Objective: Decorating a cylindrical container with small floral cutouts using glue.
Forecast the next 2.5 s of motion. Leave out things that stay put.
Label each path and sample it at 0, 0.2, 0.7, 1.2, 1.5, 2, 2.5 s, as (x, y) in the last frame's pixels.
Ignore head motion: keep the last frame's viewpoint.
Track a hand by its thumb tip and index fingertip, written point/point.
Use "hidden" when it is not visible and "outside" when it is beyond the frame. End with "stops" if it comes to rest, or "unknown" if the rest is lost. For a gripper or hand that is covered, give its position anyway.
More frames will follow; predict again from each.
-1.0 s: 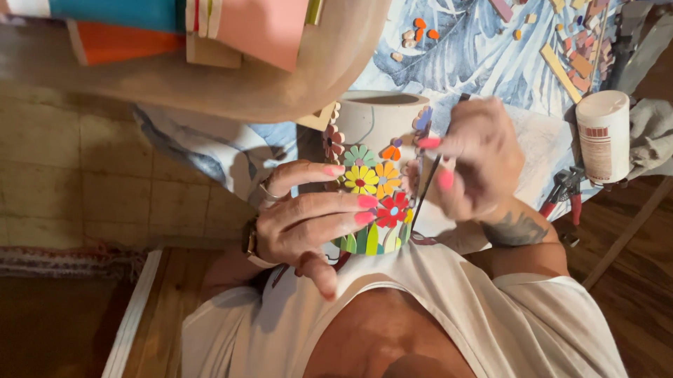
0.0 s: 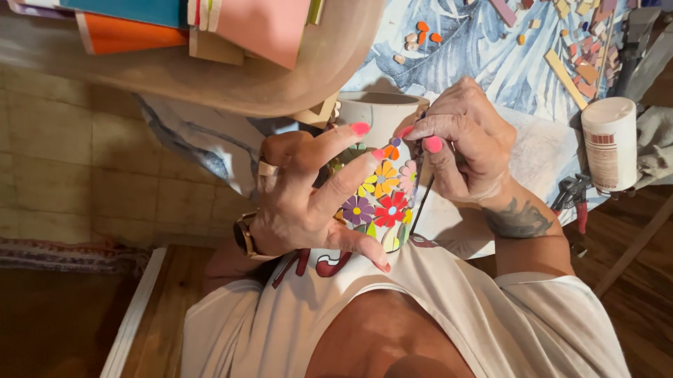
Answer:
right hand: (434, 140)/(411, 132) (434, 140)/(410, 134) (433, 166)/(414, 153) (425, 174)/(406, 158) (428, 171)/(410, 155) (427, 166)/(411, 153) (427, 165)/(409, 150)

